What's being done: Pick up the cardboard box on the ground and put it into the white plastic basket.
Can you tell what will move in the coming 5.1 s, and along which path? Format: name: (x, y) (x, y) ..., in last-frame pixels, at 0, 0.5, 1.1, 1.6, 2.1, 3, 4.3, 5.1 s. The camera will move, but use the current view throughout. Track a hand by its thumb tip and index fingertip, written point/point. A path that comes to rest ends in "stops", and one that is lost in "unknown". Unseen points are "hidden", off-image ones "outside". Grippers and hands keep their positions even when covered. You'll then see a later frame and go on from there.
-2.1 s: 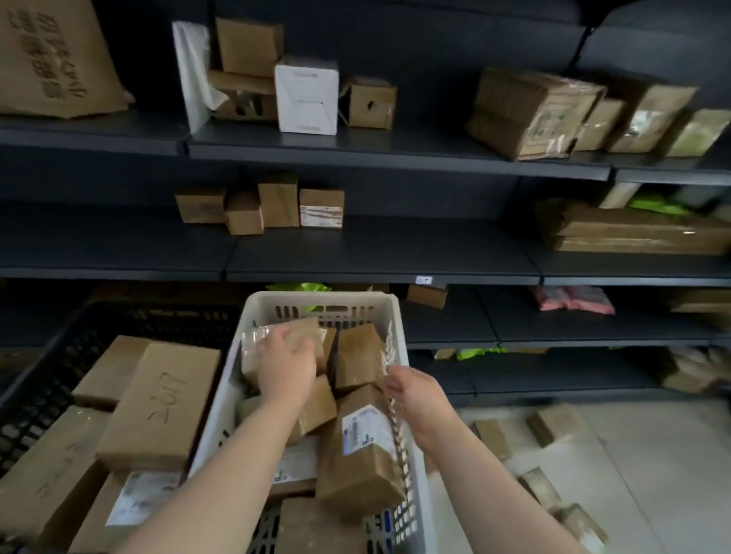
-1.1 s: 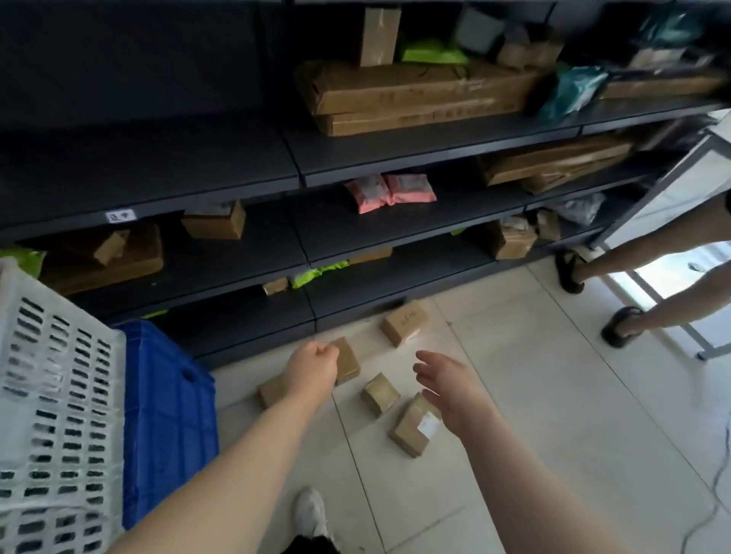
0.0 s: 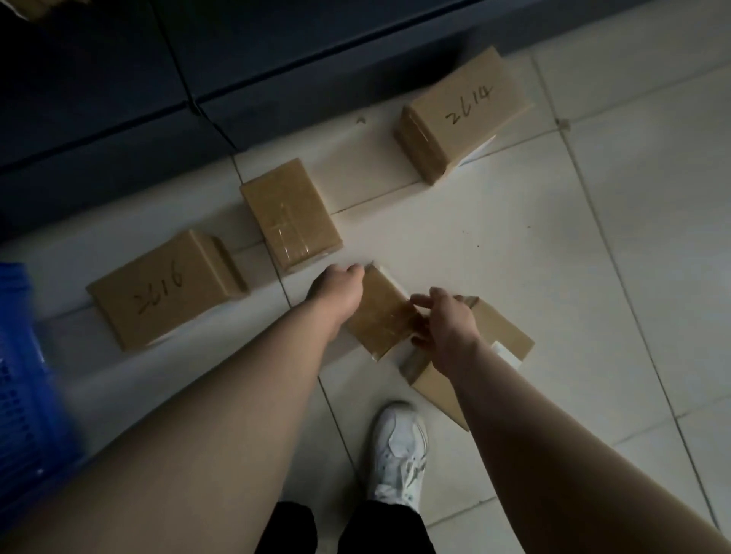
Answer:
small cardboard box with yellow-cornered shipping label: (380, 311) (333, 217) (279, 194) outside hidden hidden hidden hidden
small plain taped cardboard box: (291, 215) (291, 215) (306, 260) (266, 231) hidden hidden hidden hidden
left hand: (359, 260)/(362, 277) (302, 219)/(315, 231) (258, 210)/(282, 212) (66, 56)/(125, 76) unknown
right hand: (433, 295)/(411, 303) (374, 228)/(369, 210) (308, 212)/(293, 222) (252, 86)/(223, 145) unknown

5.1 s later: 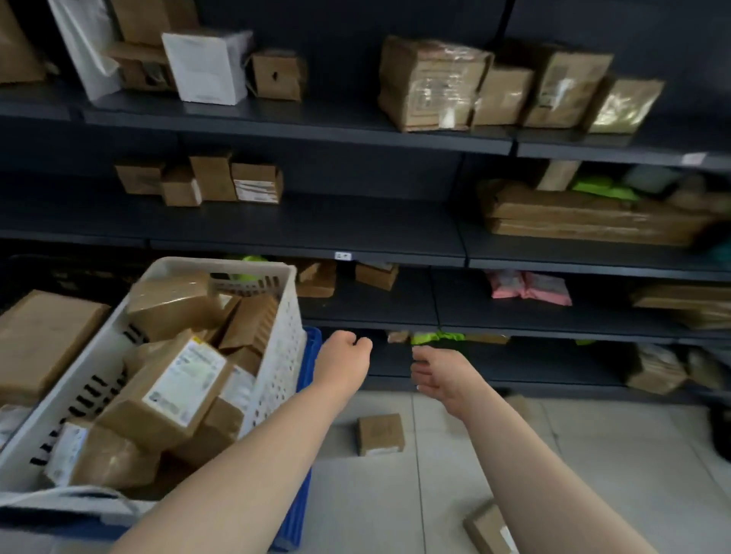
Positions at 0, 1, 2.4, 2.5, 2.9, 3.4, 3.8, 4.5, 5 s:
taped cardboard box with white label over its edge: (491, 530) (491, 530) (491, 530) (491, 530) (504, 531) (507, 499) (501, 507) (499, 488) (518, 407)
cardboard box marked 2616: (380, 434) (380, 434) (437, 439) stops
left hand: (363, 341)/(368, 356) (397, 393)/(397, 405) (429, 450)/(418, 450) (446, 471)/(440, 477) (487, 510)/(491, 516) (493, 488)/(486, 465) (481, 480)/(481, 474) (482, 459)/(481, 464) (491, 385)/(489, 385)
right hand: (413, 351)/(407, 362) (458, 406)/(459, 408) (487, 471)/(490, 469) (500, 483)/(505, 484) (535, 516)/(527, 524) (534, 524)/(531, 508) (522, 530)/(521, 529) (525, 509)/(520, 500) (552, 427)/(543, 423)

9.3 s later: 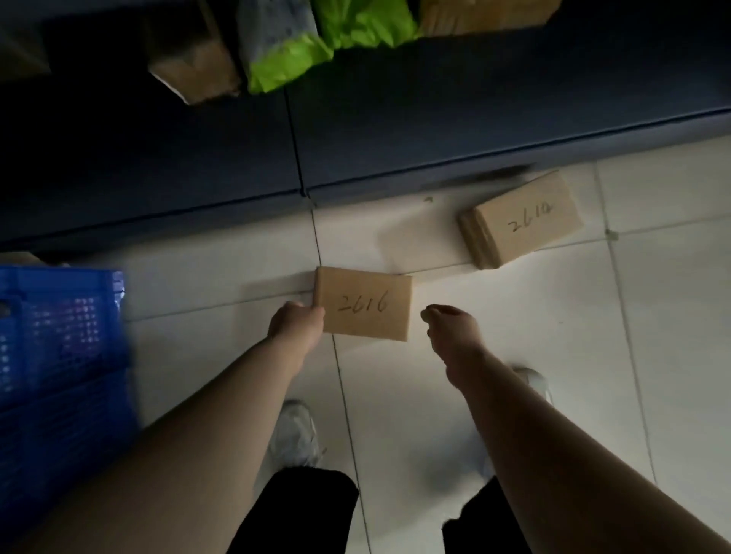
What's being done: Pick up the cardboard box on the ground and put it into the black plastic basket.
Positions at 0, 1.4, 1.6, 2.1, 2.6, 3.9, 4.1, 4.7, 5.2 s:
cardboard box marked 2616: (363, 304) (486, 208) (483, 204) (486, 231) (545, 227) hidden hidden hidden hidden
cardboard box marked 2614: (521, 219) (521, 219) (527, 256) (538, 289) (643, 413) hidden hidden hidden hidden
left hand: (316, 308)/(318, 319) (527, 219)/(507, 227) (523, 225)/(498, 228) (525, 246)/(497, 247) outside/(653, 305) unknown
right hand: (426, 325)/(422, 328) (603, 196)/(577, 204) (605, 195)/(576, 206) (634, 223)/(605, 240) outside unknown

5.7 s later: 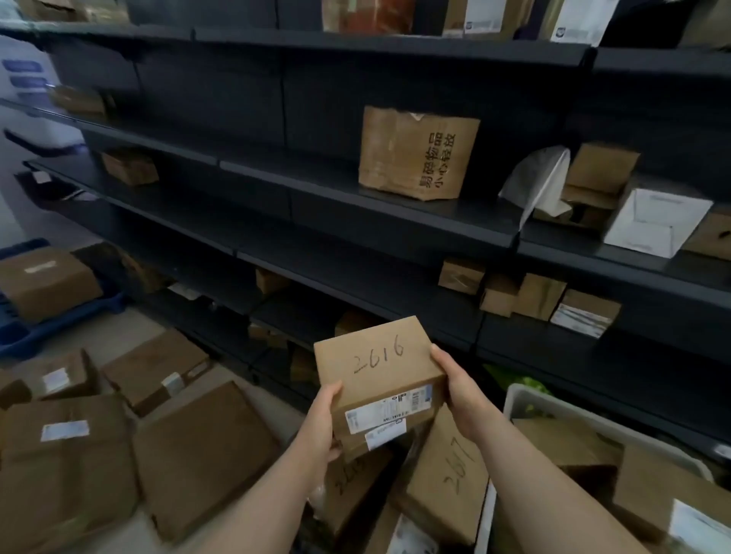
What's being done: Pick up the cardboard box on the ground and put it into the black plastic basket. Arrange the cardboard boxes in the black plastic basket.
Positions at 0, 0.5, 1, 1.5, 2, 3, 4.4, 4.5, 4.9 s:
cardboard box marked 2616: (379, 372) (388, 384) (385, 383) (369, 374) (369, 374) (382, 379) (320, 493) (314, 497) (322, 491)
cardboard box marked 2614: (384, 435) (378, 424) (328, 404) stops
left hand: (340, 383)/(355, 397) (360, 383)/(346, 392) (343, 356)/(335, 350) (320, 365)/(328, 368) (335, 410)/(333, 416) (356, 390)/(350, 391) (314, 449)/(314, 452) (312, 453)/(310, 456) (321, 443)/(315, 444)
right hand: (430, 347)/(411, 366) (426, 358)/(423, 372) (457, 371)/(466, 374) (421, 430)/(431, 435) (417, 483)/(422, 488) (446, 392)/(471, 391) (388, 522)/(392, 511) (384, 529)/(387, 514) (400, 515)/(414, 510)

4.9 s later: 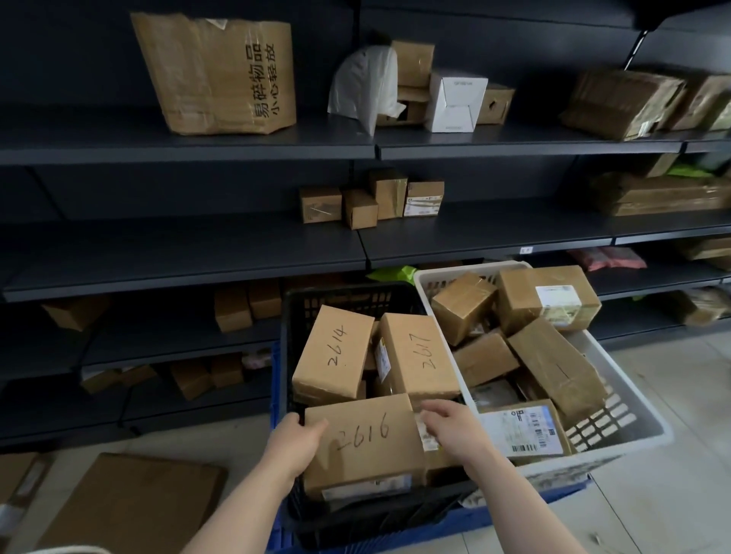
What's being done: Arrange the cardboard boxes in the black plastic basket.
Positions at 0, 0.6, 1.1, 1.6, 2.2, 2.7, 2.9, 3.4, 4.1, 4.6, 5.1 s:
cardboard box marked 2616: (363, 445) (371, 420) (371, 420) (371, 420) (371, 420) (371, 420) (371, 420) (371, 420) (371, 420) (371, 420) hidden
cardboard box marked 2614: (333, 354) (355, 324) (336, 303) (338, 316) (346, 335) (347, 332) (347, 325) (354, 334) (377, 302) (372, 263) (335, 243)
cardboard box marked 2617: (417, 358) (412, 358) (416, 323) (411, 344) (409, 375) (407, 366) (413, 362) (421, 420) (419, 428) stops
left hand: (322, 415)/(312, 422) (363, 365)/(324, 328) (344, 335)/(292, 308) (351, 343)/(300, 318) (363, 381)/(306, 337) (357, 373)/(300, 331) (354, 366)/(299, 323) (360, 376)/(305, 330) (369, 363)/(336, 292) (344, 303)/(322, 277) (324, 277)/(298, 251)
right hand: (423, 411)/(423, 401) (400, 361)/(432, 332) (409, 322)/(442, 294) (403, 338)/(434, 302) (399, 371)/(434, 335) (403, 362)/(436, 322) (411, 361)/(443, 314) (417, 411)/(449, 357) (399, 307)/(418, 293) (395, 274)/(390, 284) (355, 262)/(357, 270)

